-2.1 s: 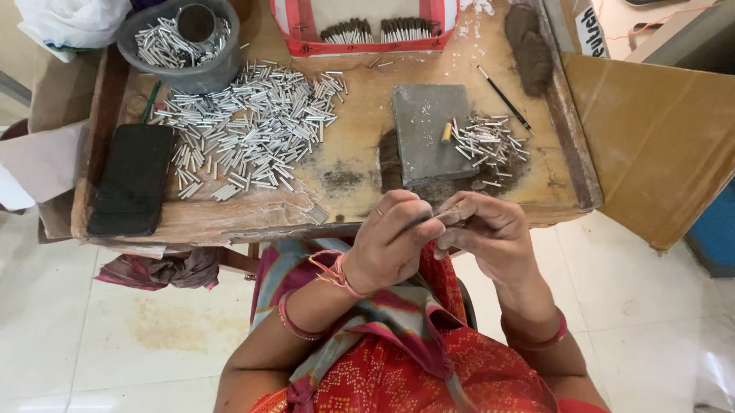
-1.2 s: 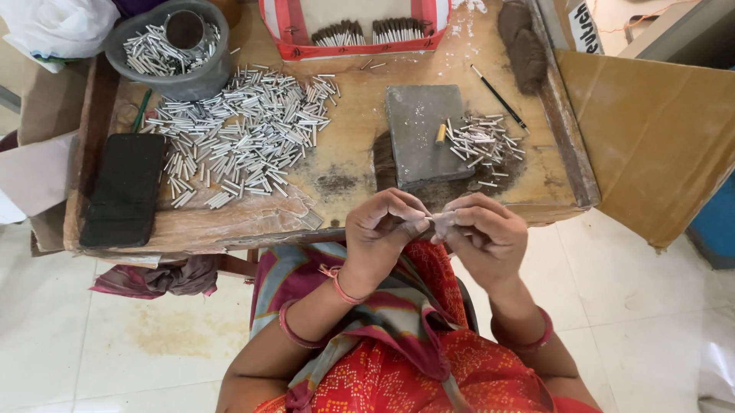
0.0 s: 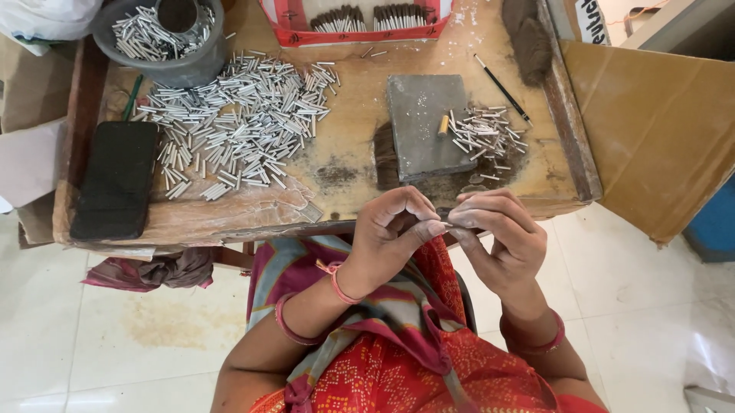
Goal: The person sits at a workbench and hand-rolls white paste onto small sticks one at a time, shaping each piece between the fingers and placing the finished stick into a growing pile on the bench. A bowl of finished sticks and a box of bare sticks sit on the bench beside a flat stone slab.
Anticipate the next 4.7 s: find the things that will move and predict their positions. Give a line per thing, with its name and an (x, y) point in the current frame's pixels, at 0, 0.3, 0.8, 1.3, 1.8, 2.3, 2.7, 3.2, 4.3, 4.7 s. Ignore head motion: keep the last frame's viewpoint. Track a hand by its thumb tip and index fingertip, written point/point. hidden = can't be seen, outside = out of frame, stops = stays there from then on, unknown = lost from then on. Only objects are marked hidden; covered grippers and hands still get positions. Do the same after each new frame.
small white stick: (446, 225) (448, 229) (445, 229) (442, 224) (450, 218) (455, 213) (439, 207) (443, 217) stops
left hand: (439, 227)/(432, 224) (443, 231)/(435, 230) (444, 230)/(431, 235) (442, 228)/(430, 228) (444, 217)/(432, 221) (451, 215)/(442, 225) (437, 213)/(430, 222) (445, 222)/(433, 232) stops
right hand: (449, 225)/(458, 216) (453, 233)/(460, 224) (445, 235)/(454, 231) (447, 227)/(453, 221) (445, 226)/(453, 220) (457, 217)/(464, 208) (439, 227)/(447, 202) (450, 225)/(451, 218) stops

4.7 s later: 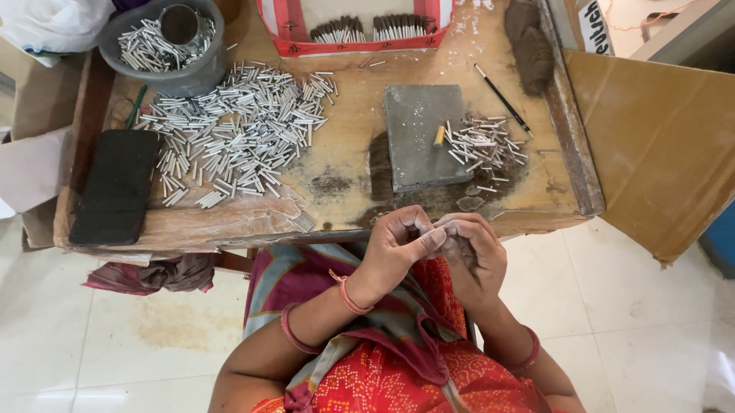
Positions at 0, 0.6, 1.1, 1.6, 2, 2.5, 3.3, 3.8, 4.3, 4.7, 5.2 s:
small white stick: (440, 228) (445, 231) (447, 231) (443, 229) (424, 222) hidden hidden hidden hidden hidden hidden
left hand: (439, 232)/(427, 241) (447, 237)/(433, 245) (449, 237)/(436, 245) (440, 231)/(430, 240) (396, 209)/(391, 215) (388, 205)/(387, 182) (375, 173)/(375, 153) (374, 193)/(371, 182) (379, 198)/(382, 186) (372, 199)/(389, 181) (397, 226)/(403, 221)
right hand: (445, 235)/(446, 229) (449, 238)/(453, 229) (451, 239)/(455, 234) (446, 237)/(450, 229) (433, 225)/(430, 221) (451, 184)/(451, 186) (389, 194)/(388, 182) (397, 173)/(398, 171) (399, 235)/(400, 217) (404, 227)/(409, 220) (411, 252)/(406, 248)

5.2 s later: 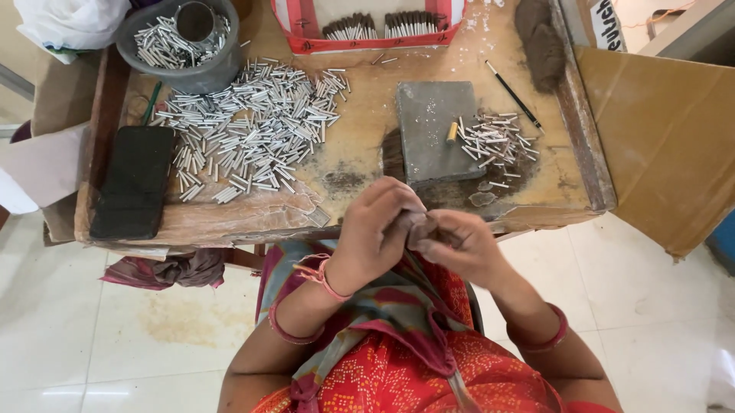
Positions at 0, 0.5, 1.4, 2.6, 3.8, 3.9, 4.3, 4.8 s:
small white stick: hidden hidden (429, 206) (437, 219) (440, 224) (439, 224) (444, 226) (449, 232)
left hand: (412, 219)/(418, 213) (415, 219)/(414, 214) (412, 208)/(421, 200) (430, 226)/(427, 219) (434, 230)/(426, 225) (432, 229)/(424, 223) (433, 225)/(430, 228) (439, 231)/(432, 228)
right hand: (424, 246)/(418, 242) (432, 219)/(435, 213) (446, 210)/(444, 210) (462, 232)/(463, 224) (447, 228)/(445, 213) (446, 233)/(451, 202) (449, 235)/(457, 217) (456, 231)/(459, 227)

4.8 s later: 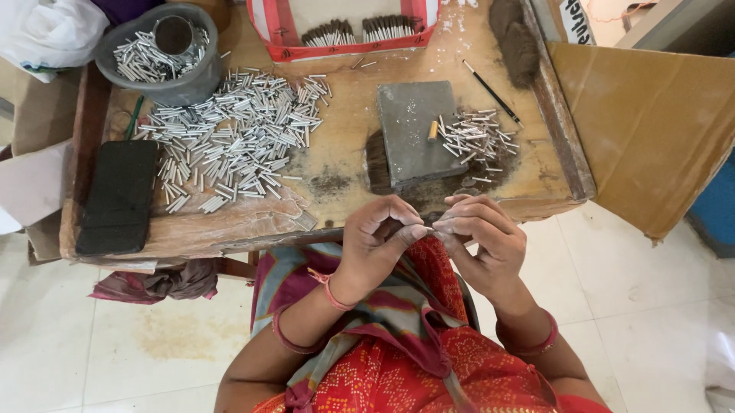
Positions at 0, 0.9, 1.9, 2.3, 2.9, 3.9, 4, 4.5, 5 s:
small white stick: (430, 229) (432, 238) (460, 174) (491, 120) hidden hidden hidden hidden hidden
left hand: (420, 229)/(414, 227) (427, 239)/(418, 239) (343, 163)/(347, 151) (304, 142)/(311, 134) (303, 145)/(325, 132) (254, 104)/(262, 95) (227, 60)/(234, 54) outside (251, 147)/(261, 129)
right hand: (437, 228)/(439, 224) (436, 241)/(445, 237) (459, 183)/(464, 180) (497, 129)/(500, 118) (501, 132)/(501, 127) (499, 131)/(500, 129) (497, 131)/(498, 128) (502, 126)/(506, 122) (505, 131)/(506, 127)

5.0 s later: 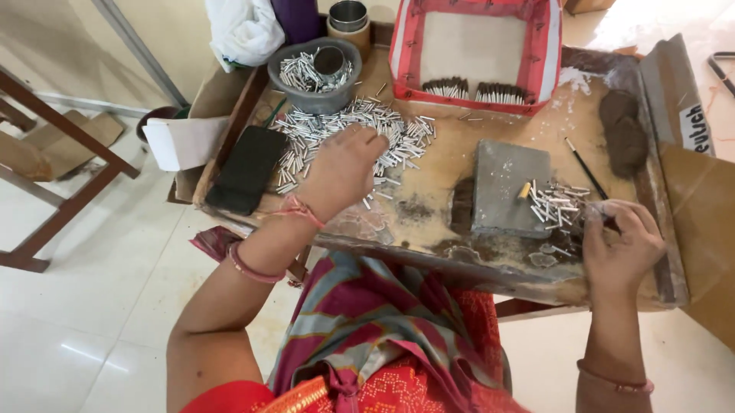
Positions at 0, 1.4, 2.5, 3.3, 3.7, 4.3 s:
left hand: (365, 160)/(379, 149) (397, 105)/(403, 90) (465, 170)/(467, 165) (444, 209)/(451, 197) (454, 217)/(454, 212) (486, 256)/(488, 249)
right hand: (598, 213)/(601, 210) (603, 211)/(606, 210) (455, 227)/(456, 212) (462, 214)/(465, 207) (466, 215)/(469, 207) (501, 256)/(492, 253)

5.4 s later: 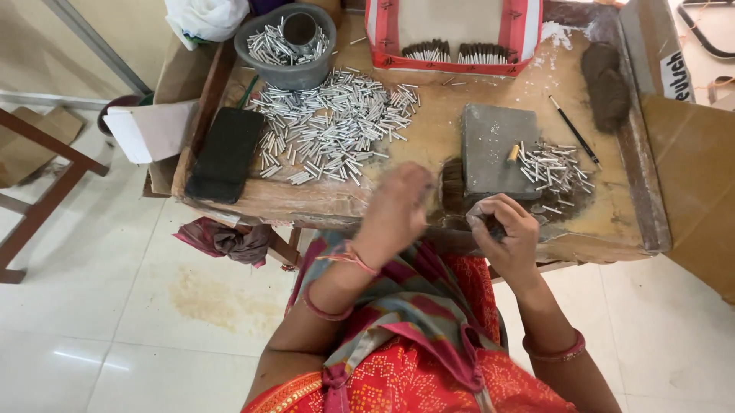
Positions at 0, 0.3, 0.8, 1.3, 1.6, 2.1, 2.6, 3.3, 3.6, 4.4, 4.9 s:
small white stick: (430, 187) (479, 210) (481, 214) (492, 231) (490, 228) (486, 230) (479, 230) (481, 236) (484, 231) (579, 170) hidden
left hand: (417, 198)/(429, 182) (466, 214)/(471, 203) (477, 235)/(482, 211) (477, 226)/(481, 221) (479, 230)/(474, 222) (477, 232)/(471, 226) (470, 231)/(466, 227) (473, 233)/(465, 237) (474, 229)/(469, 231) (287, 102)/(284, 99) (238, 93)/(240, 90)
right hand: (472, 214)/(479, 209) (490, 211)/(487, 209) (495, 223)/(489, 216) (512, 238)/(513, 230) (509, 236)/(509, 228) (498, 234)/(497, 230) (484, 231)/(490, 220) (489, 239)/(493, 231) (495, 237)/(497, 226) (580, 184)/(583, 181) (578, 180)/(582, 180)

